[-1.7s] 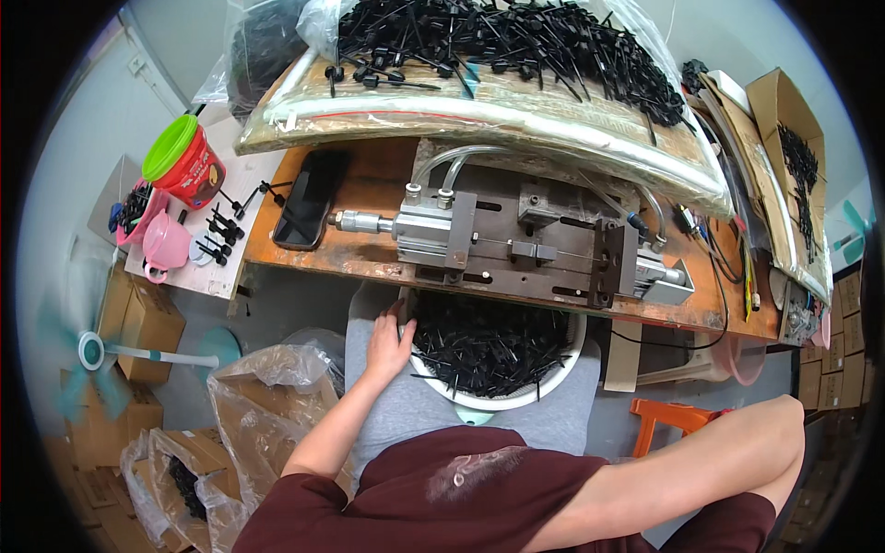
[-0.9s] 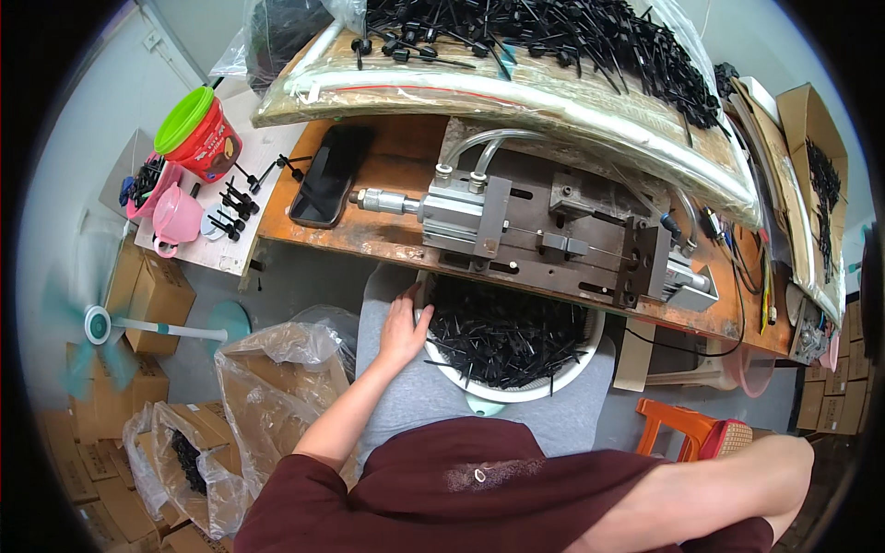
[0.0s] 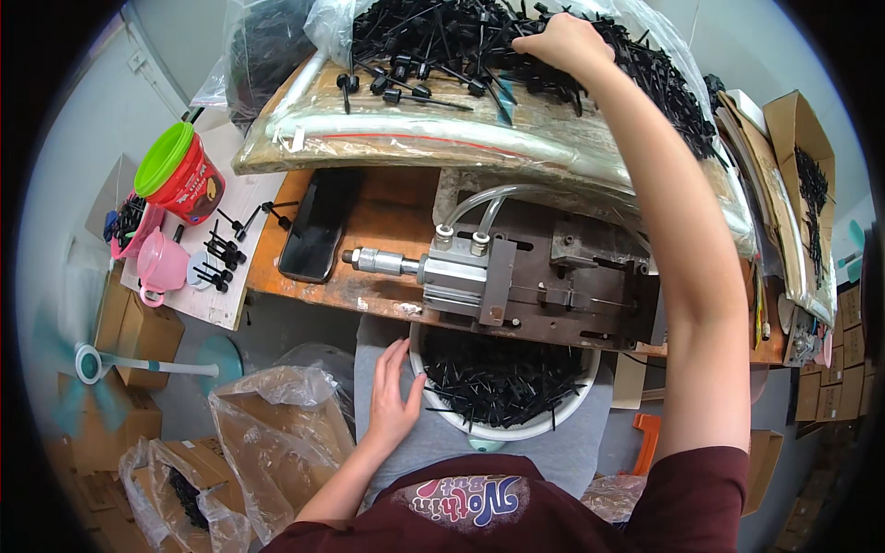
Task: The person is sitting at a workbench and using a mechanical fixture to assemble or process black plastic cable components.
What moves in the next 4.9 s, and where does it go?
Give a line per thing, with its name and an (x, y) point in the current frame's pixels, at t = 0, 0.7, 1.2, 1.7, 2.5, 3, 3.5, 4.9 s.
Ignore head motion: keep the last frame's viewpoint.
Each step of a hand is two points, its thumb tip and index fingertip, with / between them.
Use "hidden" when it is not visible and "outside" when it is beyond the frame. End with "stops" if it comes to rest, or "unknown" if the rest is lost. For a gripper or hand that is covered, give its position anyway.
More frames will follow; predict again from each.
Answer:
bunch of black cable ties: hidden hidden hidden hidden (602, 120) (658, 105) (688, 133) (632, 329)
left hand: (421, 377)/(407, 343) (494, 415)/(505, 381) (547, 412)/(573, 380) (545, 305)/(536, 221) (541, 361)/(560, 337) (543, 349)/(555, 335) (553, 360)/(566, 328) (540, 373)/(560, 345)
right hand: (518, 48)/(555, 47) (621, 99)/(631, 86) (582, 107)/(586, 88) (663, 164)/(653, 153) (620, 149)/(606, 124) (654, 117)/(649, 90) (702, 116)/(680, 106) (626, 340)/(616, 338)

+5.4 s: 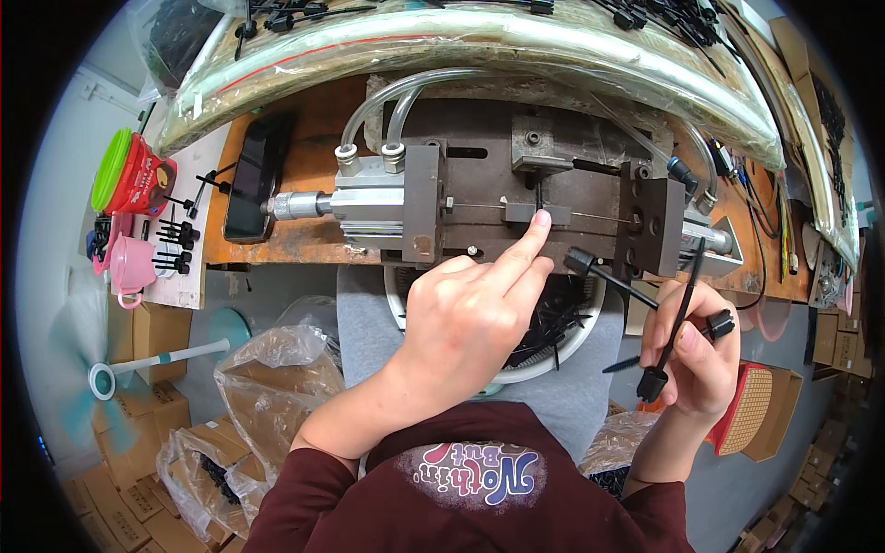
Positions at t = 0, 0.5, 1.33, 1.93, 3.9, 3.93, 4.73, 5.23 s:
bunch of black cable ties: (661, 311) (659, 345) (625, 310) (677, 298) hidden hidden hidden hidden
bunch of black cable ties: hidden hidden hidden hidden hidden hidden outside (638, 156)
black cable tie: hidden (584, 385) (539, 222) hidden hidden hidden hidden hidden
left hand: (522, 296)/(534, 266) (534, 436)/(559, 377) (547, 330)/(564, 290) (526, 303)/(535, 276) (532, 305)/(533, 282) (532, 305)/(533, 282) (532, 298)/(535, 277) (534, 319)/(550, 247)
right hand: (683, 330)/(657, 333) (679, 347)/(643, 346) (607, 292)/(613, 300) (752, 339)/(659, 249) outside outside outside (598, 172)/(582, 167)

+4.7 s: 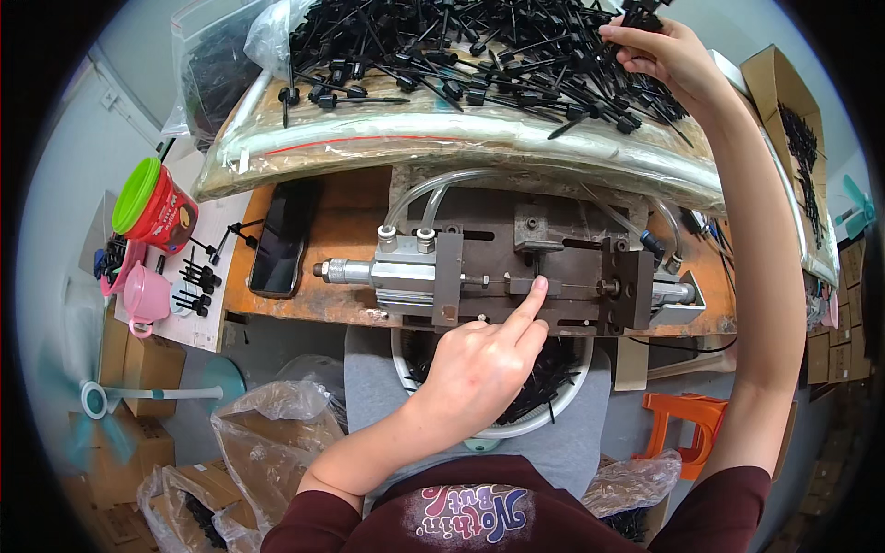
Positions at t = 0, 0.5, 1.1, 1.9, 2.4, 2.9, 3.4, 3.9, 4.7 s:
bunch of black cable ties: (636, 21) (612, 240) (676, 326) (602, 393) (611, 390) (609, 380) (619, 379) (634, 371) hidden
black cable tie: hidden hidden hidden (544, 304) (536, 279) hidden hidden hidden hidden
left hand: (530, 355)/(533, 337) (536, 367)/(548, 311) (528, 361)/(533, 337) (535, 390)/(551, 353) (527, 357)/(534, 328) (533, 382)/(541, 348) (538, 371)/(543, 334) (527, 382)/(541, 359) (508, 264)/(521, 232)
right hand: (609, 31)/(609, 33) (583, 255)/(571, 250) (629, 313)/(631, 288) (596, 349)/(598, 313) (599, 350)/(612, 330) (612, 334)/(615, 301) (615, 331)/(625, 309) (622, 329)/(629, 292) (574, 363)/(593, 342)

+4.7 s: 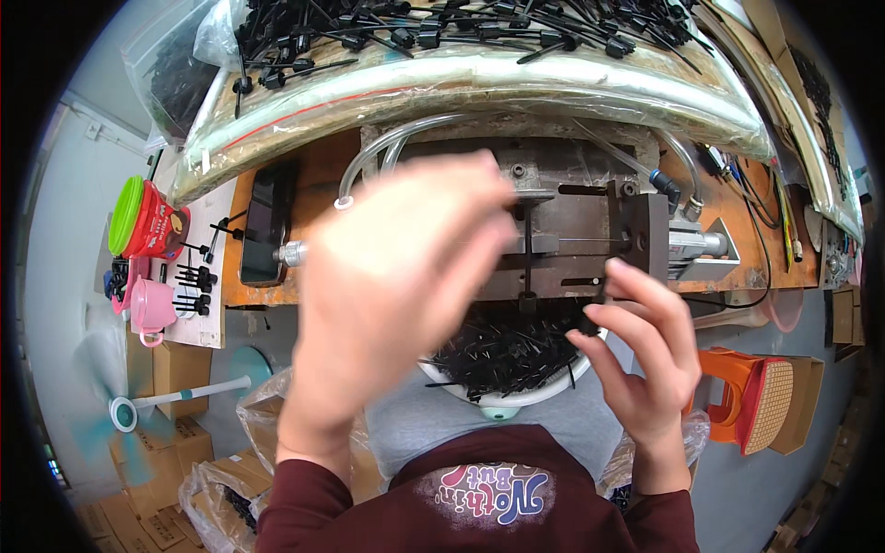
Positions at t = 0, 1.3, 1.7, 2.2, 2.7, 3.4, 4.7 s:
bunch of black cable ties: hidden hidden hidden hidden (496, 18) outside (676, 322)
black cable tie: (595, 311) (517, 235) (528, 237) (528, 228) (529, 256) hidden hidden
left hand: (479, 223)/(488, 183) (516, 341)/(518, 309) (529, 331)/(530, 307) (531, 321)/(532, 301) (535, 354)/(536, 332) (534, 416)/(532, 375) (527, 323)/(527, 300)
right hand: (579, 333)/(598, 309) (507, 25)/(473, 4) (504, 27)/(465, 10) (496, 32)/(454, 4) (507, 16)/outside outside (626, 303)/(653, 290)

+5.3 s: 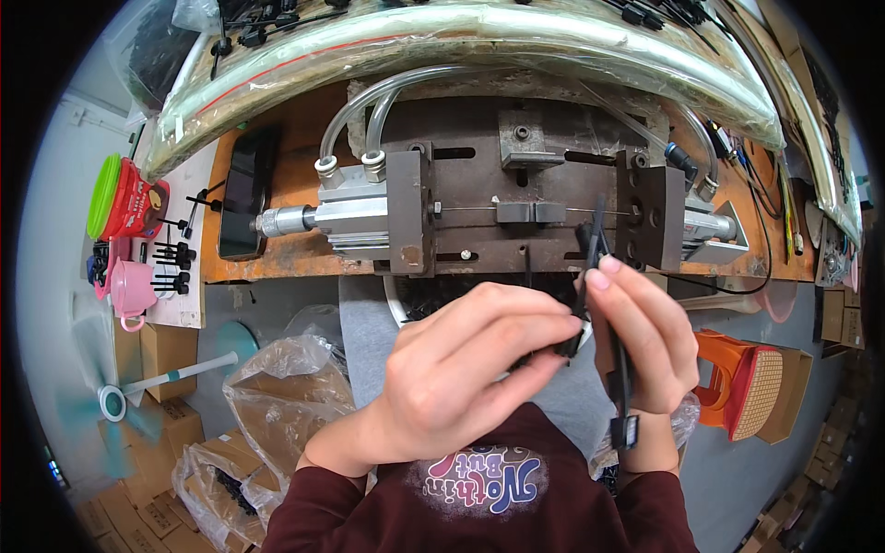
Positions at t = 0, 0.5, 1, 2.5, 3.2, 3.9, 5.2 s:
bunch of black cable ties: (608, 325) (680, 293) (668, 287) (622, 330) (676, 330) (630, 329) hidden
black cable tie: (570, 339) (531, 199) (533, 233) hidden hidden hidden hidden
black cable tie: hidden hidden hidden (600, 353) (533, 203) (534, 246) hidden
left hand: (549, 352)/(565, 315) (518, 301)/(534, 270) (538, 342)/(566, 316) (572, 415)/(593, 371) (523, 301)/(533, 271) (548, 365)/(570, 311) (521, 407)/(528, 369)
right hand: (591, 304)/(600, 273) (651, 288)/(656, 265) (633, 288)/(631, 279) (604, 308)/(609, 270) (640, 290)/(665, 271) (598, 299)/(627, 268) (541, 302)/(540, 278)

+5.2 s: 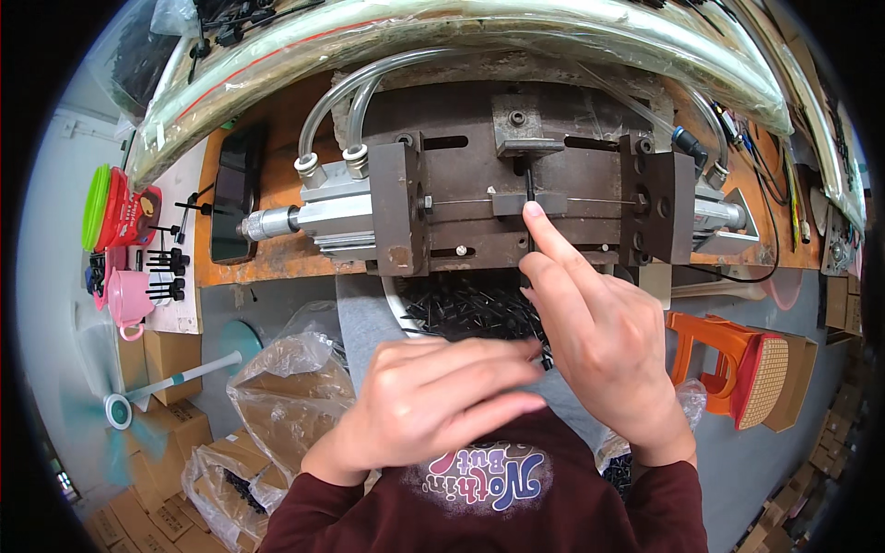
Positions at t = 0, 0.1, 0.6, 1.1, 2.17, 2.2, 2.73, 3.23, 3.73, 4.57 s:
white basket of black parts: (495, 312) (495, 312) (495, 312) (495, 312) (500, 295) (500, 295) (499, 288) (503, 271) (475, 250) (290, 328)
left hand: (524, 411)/(530, 371) (551, 495)/(577, 439) outside unknown
right hand: (543, 297)/(542, 273) (541, 293)/(544, 273) (546, 295)/(545, 275) (508, 373)/(505, 361) (509, 335)/(479, 305) (506, 328)/(476, 297) (519, 338)/(510, 285) (606, 257)/(604, 259) (584, 203)/(582, 194) (337, 236)/(338, 234)

